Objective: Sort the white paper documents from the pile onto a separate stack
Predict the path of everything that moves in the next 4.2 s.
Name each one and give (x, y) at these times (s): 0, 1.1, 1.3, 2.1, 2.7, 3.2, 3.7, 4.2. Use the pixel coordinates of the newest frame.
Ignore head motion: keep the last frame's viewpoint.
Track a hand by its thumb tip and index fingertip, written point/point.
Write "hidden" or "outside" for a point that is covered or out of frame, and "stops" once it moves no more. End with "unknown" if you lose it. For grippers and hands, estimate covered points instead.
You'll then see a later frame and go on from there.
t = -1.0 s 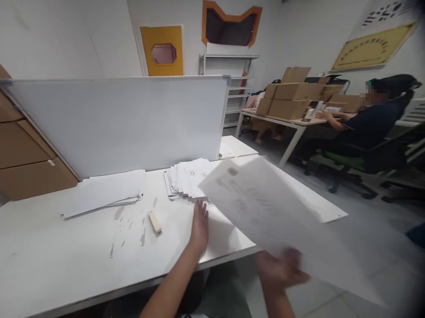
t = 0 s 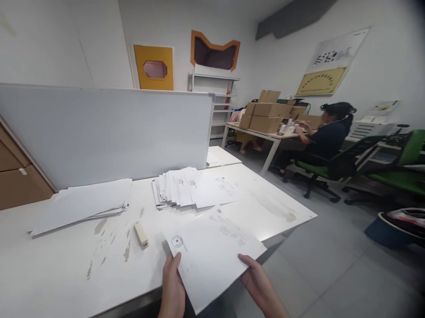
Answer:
white printed document with round seal: (211, 252) (198, 230) (196, 230) (179, 264) (183, 257) (197, 270) (123, 194) (94, 206)
left hand: (181, 252)/(179, 244) (167, 249)/(160, 241) (166, 248)/(161, 241) (109, 306)/(113, 315) (148, 224)/(153, 222) (135, 221)/(139, 215) (134, 225)/(130, 222) (137, 227)/(136, 224)
right hand: (239, 253)/(234, 241) (228, 234)/(231, 225) (231, 233)/(232, 230) (215, 249)/(212, 237) (218, 240)/(214, 231) (230, 243)/(226, 231) (171, 187)/(170, 179) (119, 199)/(122, 198)

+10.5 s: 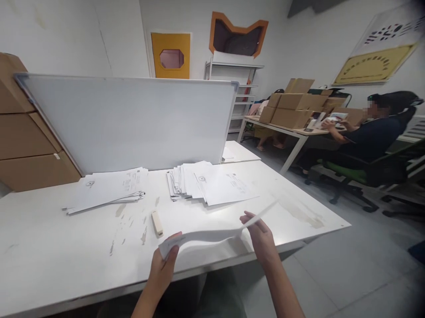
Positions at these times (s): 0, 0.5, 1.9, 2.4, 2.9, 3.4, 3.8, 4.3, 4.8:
white printed document with round seal: (216, 233) (207, 228) (196, 262) (199, 265) (196, 252) (194, 249) (193, 252) (214, 246) (118, 185)
left hand: (178, 247)/(179, 239) (179, 242)/(177, 239) (149, 294)/(146, 277) (155, 301)/(137, 282) (147, 275)/(138, 260) (175, 212)/(172, 201) (178, 213)/(175, 202) (152, 204)/(149, 196) (156, 210)/(154, 205)
right hand: (249, 221)/(245, 215) (252, 220)/(250, 215) (230, 235)/(230, 238) (228, 235)/(232, 243) (228, 233)/(235, 243) (226, 231)/(233, 240) (226, 231)/(223, 231) (265, 241)/(259, 230) (165, 188)/(164, 183)

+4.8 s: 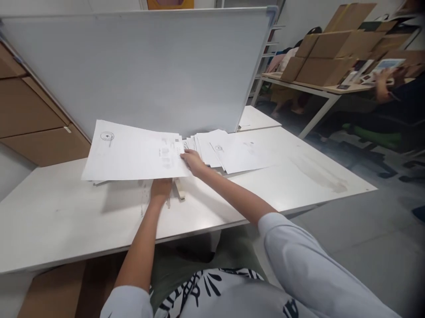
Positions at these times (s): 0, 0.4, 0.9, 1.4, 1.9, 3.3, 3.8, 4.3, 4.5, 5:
white printed document with round seal: (136, 153) (127, 163) stops
white printed document with round seal: (242, 151) (242, 151) (242, 151) (242, 151) (248, 158) (213, 218) (201, 210) stops
right hand: (181, 155)/(180, 151) (154, 158)/(158, 151) (216, 158)/(215, 147) (237, 172)/(231, 161) (246, 176)/(238, 171) (255, 216)/(261, 209) (242, 196)/(241, 191) (244, 197)/(244, 195) (243, 196)/(244, 195) (241, 194)/(240, 194)

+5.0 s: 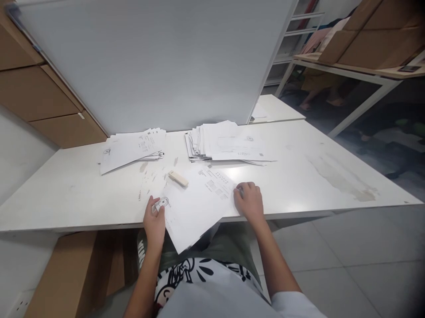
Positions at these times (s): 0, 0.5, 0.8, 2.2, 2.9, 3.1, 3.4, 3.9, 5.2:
white printed document with round seal: (196, 201) (198, 202) (198, 202) hidden (132, 140) (127, 147) (130, 145) stops
white printed form with QR code: (238, 144) (238, 144) (238, 144) (238, 144) (238, 144) (238, 144) (238, 144) (241, 144) (221, 188)
left hand: (161, 205)/(159, 200) (184, 180)/(184, 169) (184, 175)/(188, 167) (129, 159)/(115, 159) (131, 161)/(125, 153) (119, 160)/(104, 158) (111, 160)/(102, 159) (118, 156)/(101, 160) (192, 184)/(199, 182)

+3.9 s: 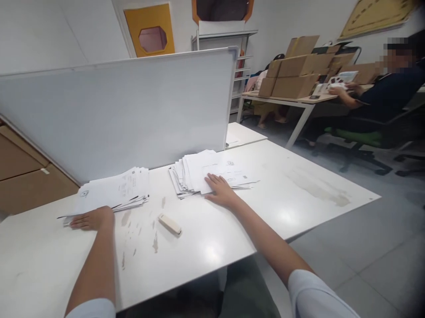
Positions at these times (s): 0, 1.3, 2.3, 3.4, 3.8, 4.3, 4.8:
white printed form with QR code: (228, 173) (223, 231) (228, 221) (214, 271) (210, 272) (214, 278) (207, 271)
left hand: (96, 209)/(74, 220) (190, 233)/(196, 225) (193, 242)/(187, 237) (189, 317)/(172, 304) outside/(173, 307) outside/(176, 312) outside/(174, 304)
right hand: (208, 193)/(206, 179) (240, 270)/(222, 251) (268, 209)/(269, 192) (239, 220)/(232, 212) (235, 218)/(227, 211) (234, 219)/(226, 213) (231, 215)/(224, 208)

